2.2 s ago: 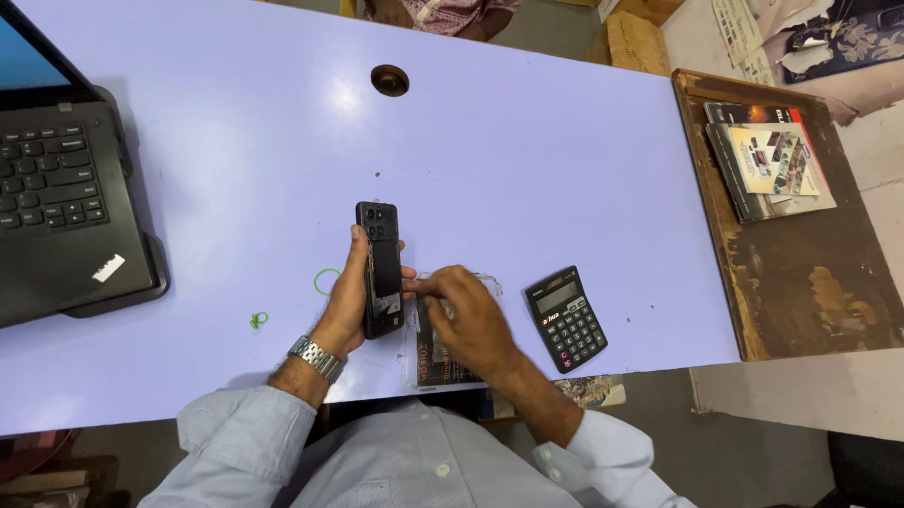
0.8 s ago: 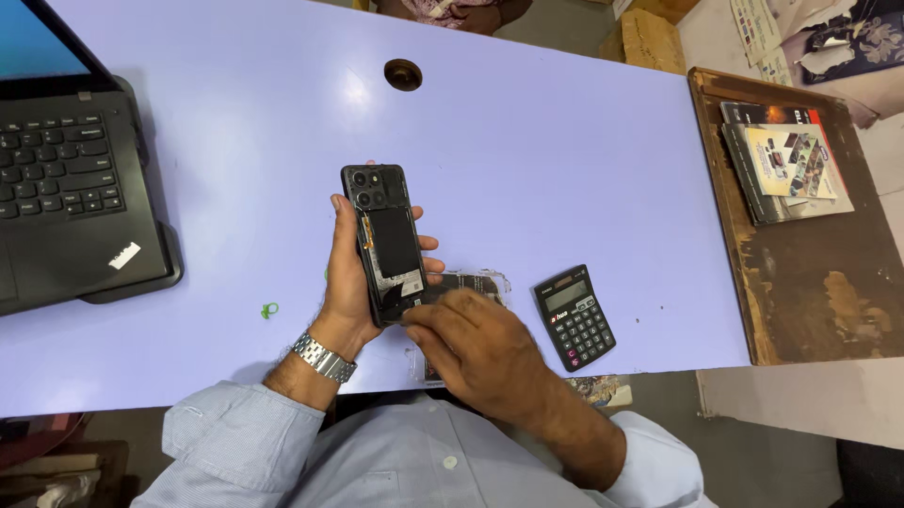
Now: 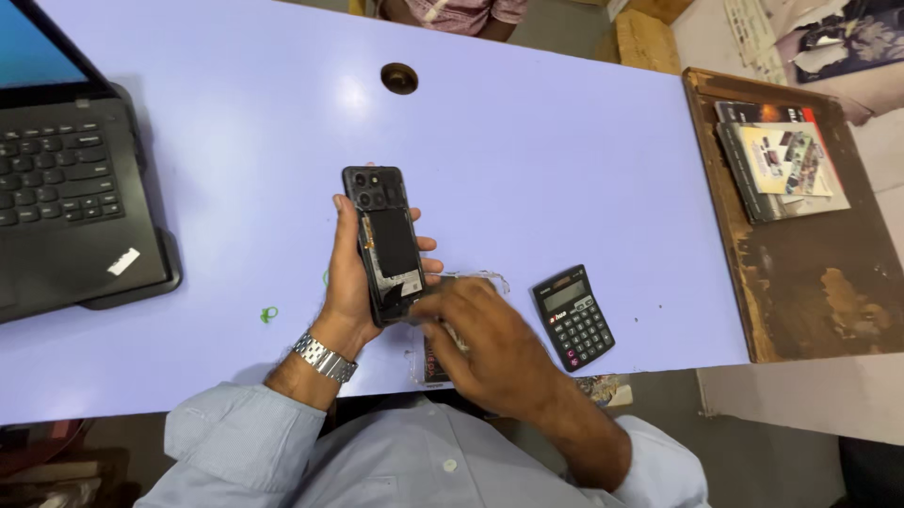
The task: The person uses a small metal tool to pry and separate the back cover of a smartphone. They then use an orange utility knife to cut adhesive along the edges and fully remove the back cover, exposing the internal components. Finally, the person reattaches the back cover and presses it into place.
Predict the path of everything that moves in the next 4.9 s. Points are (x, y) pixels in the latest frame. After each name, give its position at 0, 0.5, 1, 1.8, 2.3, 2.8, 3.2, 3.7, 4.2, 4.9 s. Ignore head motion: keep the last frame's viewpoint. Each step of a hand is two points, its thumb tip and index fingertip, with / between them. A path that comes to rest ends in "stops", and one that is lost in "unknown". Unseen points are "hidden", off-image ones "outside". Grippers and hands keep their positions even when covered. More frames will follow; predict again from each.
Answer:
black smartphone: (386, 244) (385, 241) (372, 250) (379, 265) (379, 295) (413, 344) (440, 377) (484, 407) (414, 355) (389, 329)
small metal pry tool: (415, 316) (429, 309) (453, 295) (460, 286) (495, 283) stops
wooden desk drawer: hidden hidden hidden hidden hidden hidden hidden (570, 405) (501, 405) (532, 370)
left hand: (331, 200)/(417, 211) (332, 193)/(416, 209) (323, 206)/(403, 217) (337, 225)/(405, 238) (362, 253)/(400, 273) (418, 308)/(440, 294) (456, 349)/(470, 330) (510, 384)/(518, 372) (426, 322)/(437, 313) (389, 291)/(406, 290)
right hand: (423, 329)/(416, 308) (423, 324)/(424, 296) (468, 315)/(460, 302) (469, 298)/(473, 287) (493, 350)/(497, 339) (483, 452)/(478, 431) (504, 443)/(485, 457) (479, 480)/(498, 467) (561, 373)/(528, 369) (581, 362)/(530, 347)

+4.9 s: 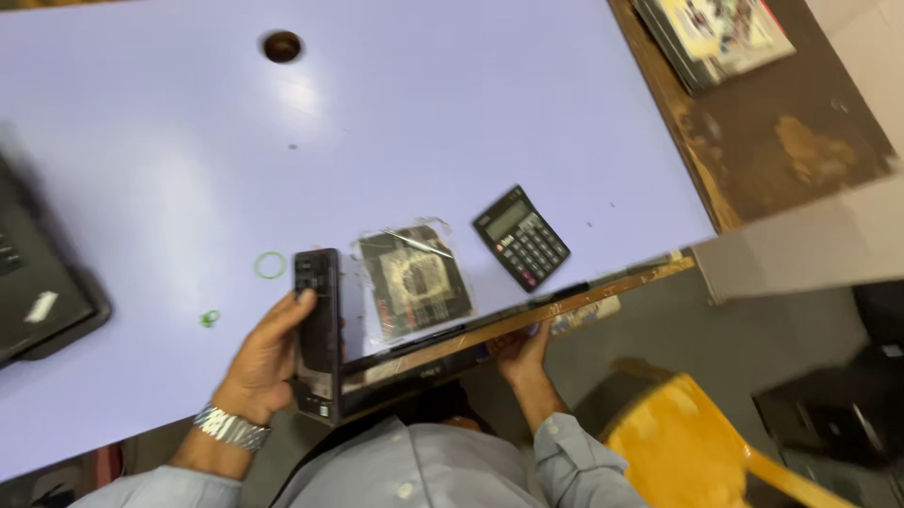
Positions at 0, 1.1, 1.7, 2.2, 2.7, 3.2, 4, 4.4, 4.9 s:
black smartphone: (318, 336) (276, 336) (299, 327) (306, 320) (304, 319) (304, 315) (305, 327) (302, 317) (307, 325)
orange utility knife: hidden (383, 403) (383, 327) (377, 316) (370, 314) (371, 315) (387, 326) (359, 320) (380, 336)
wooden desk drawer: (494, 336) (499, 358) stops
left hand: (305, 297)/(330, 289) (248, 291)/(283, 284) (273, 283)/(297, 270) (282, 285)/(302, 270) (282, 285)/(301, 268) (285, 285)/(295, 265) (286, 290)/(302, 270) (286, 290)/(295, 271) (286, 288)/(302, 269)
right hand: (555, 310)/(503, 305) (401, 406)/(386, 394) (379, 328)/(368, 296) (369, 334)/(357, 275) (365, 330)/(350, 271) (367, 334)/(352, 275) (376, 322)/(356, 271) (364, 340)/(345, 281) (371, 333)/(355, 279)

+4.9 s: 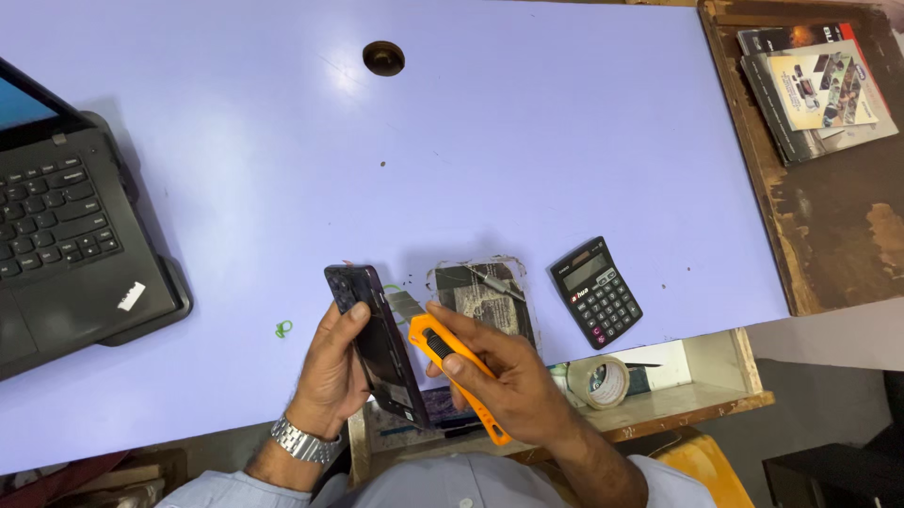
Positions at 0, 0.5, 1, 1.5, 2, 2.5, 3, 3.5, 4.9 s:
black smartphone: (377, 346) (379, 353) (364, 333) (382, 337) (361, 336) (369, 323) (381, 312) (376, 316) (350, 318)
orange utility knife: (455, 370) (464, 383) (473, 408) stops
small black SIM tray: hidden hidden hidden (417, 290) (407, 284) (416, 306) (416, 315) stops
left hand: (362, 307)/(376, 290) (360, 303)/(385, 296) (348, 292)/(366, 286) (386, 303)/(385, 274) (363, 299)/(364, 286) (363, 319)/(364, 288) (370, 315)/(371, 273) (367, 317)/(368, 277) (331, 286)/(351, 264)
right hand: (446, 365)/(432, 307) (459, 356)/(430, 314) (481, 424)/(471, 409) (424, 284)/(423, 278) (422, 280)/(420, 273) (430, 300)/(431, 293) (445, 341)/(432, 343) (439, 362)/(429, 347) (495, 303)/(500, 283)

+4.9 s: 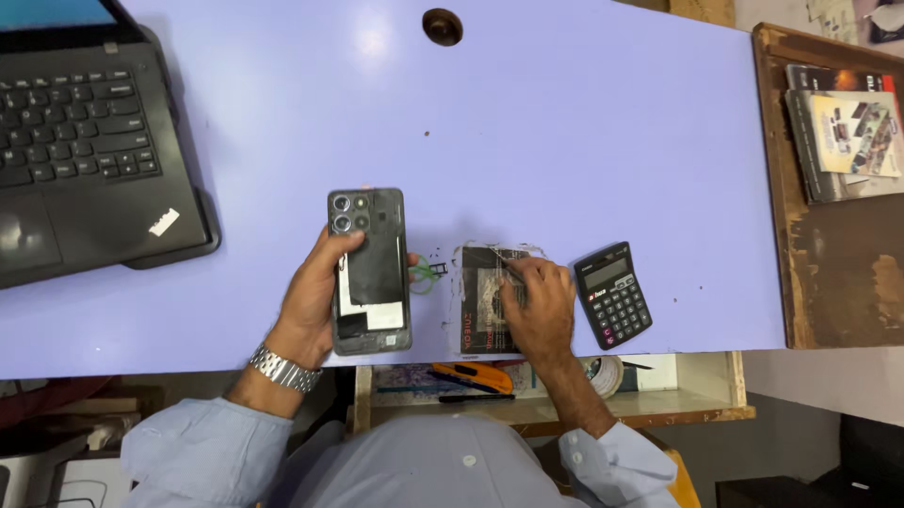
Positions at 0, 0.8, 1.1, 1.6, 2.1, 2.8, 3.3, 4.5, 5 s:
black smartphone: (370, 271) (366, 266) (369, 265) (375, 267) (362, 261) (401, 264) (391, 281) (397, 260) (391, 251)
left hand: (359, 235)/(377, 218) (342, 220)/(387, 208) (365, 237)/(373, 197) (384, 259)/(376, 187) (387, 260)/(426, 222) (404, 288)/(421, 214) (399, 276)/(391, 191) (407, 247)/(401, 222) (432, 254)/(376, 211)
right hand: (505, 283)/(512, 264) (497, 298)/(503, 282) (495, 297)/(502, 282) (486, 296)/(486, 280) (460, 284)/(436, 242) (446, 267)/(463, 238) (423, 331)/(419, 312) (452, 326)/(449, 293) (457, 316)/(458, 288)

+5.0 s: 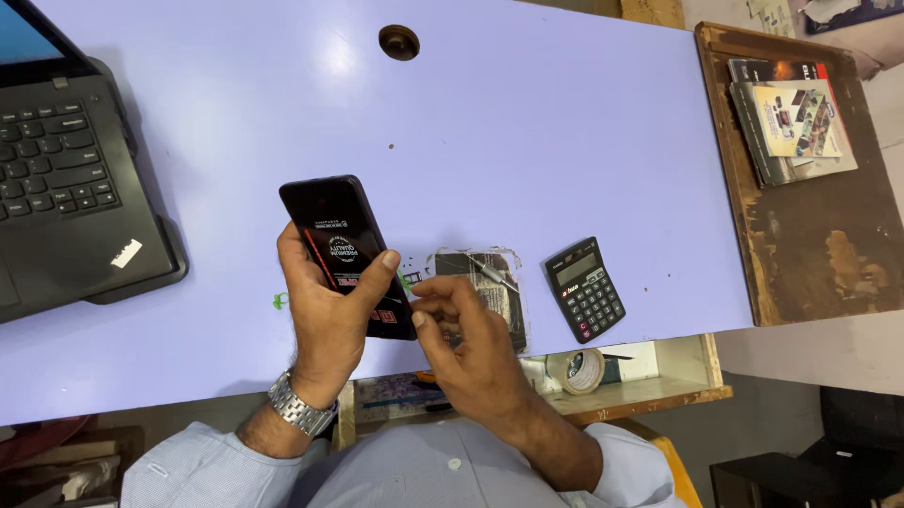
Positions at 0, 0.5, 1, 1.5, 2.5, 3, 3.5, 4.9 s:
black smartphone: (347, 257) (347, 259) (347, 261) (369, 285) (405, 304) (401, 300) (409, 318) (404, 243)
left hand: (390, 257)/(329, 217) (392, 258)/(324, 221) (389, 259)/(336, 232) (406, 285)/(360, 242) (418, 335)/(394, 254) (408, 329)/(384, 246) (406, 345)/(403, 266) (418, 298)/(292, 146)
right hand: (421, 317)/(420, 289) (424, 313)/(428, 286) (418, 307)/(429, 286) (418, 267)/(419, 224) (439, 275)/(411, 261) (446, 290)/(419, 258) (447, 282)/(420, 279) (547, 290)/(534, 265)

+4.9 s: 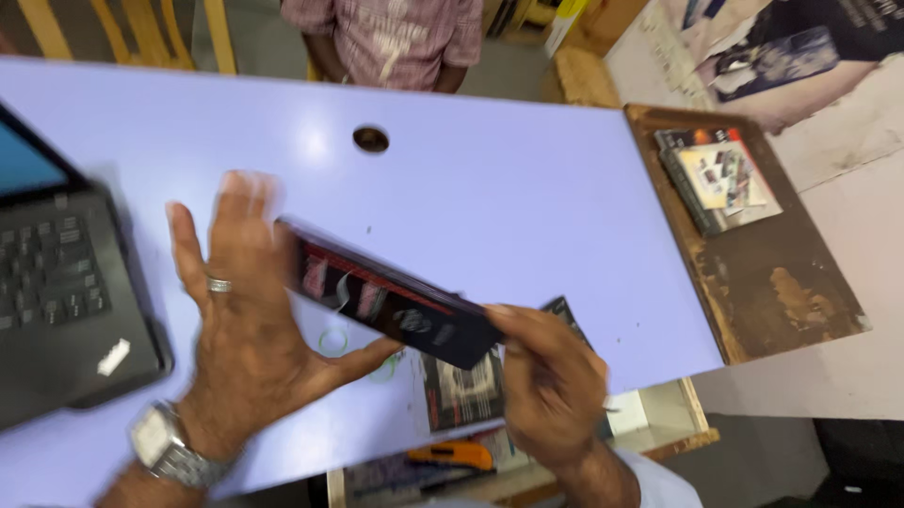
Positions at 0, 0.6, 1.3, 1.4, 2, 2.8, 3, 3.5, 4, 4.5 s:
black smartphone: (384, 294) (333, 322) (353, 338) (359, 343) (358, 350) stops
left hand: (398, 344)/(287, 215) (293, 290)/(299, 293) (345, 320)/(339, 297) (359, 334)/(343, 297) (389, 343)/(338, 306) (396, 362)/(338, 292) (393, 368)/(332, 284) (386, 372)/(331, 282) (407, 372)/(319, 285) (406, 376)/(319, 293)
right hand: (517, 332)/(503, 309) (414, 369)/(410, 348) (382, 334)/(370, 288) (381, 328)/(374, 289) (382, 322)/(368, 282) (384, 307)/(373, 290) (382, 307)/(371, 293) (368, 321)/(357, 300) (372, 340)/(384, 320) (374, 341)/(381, 322)

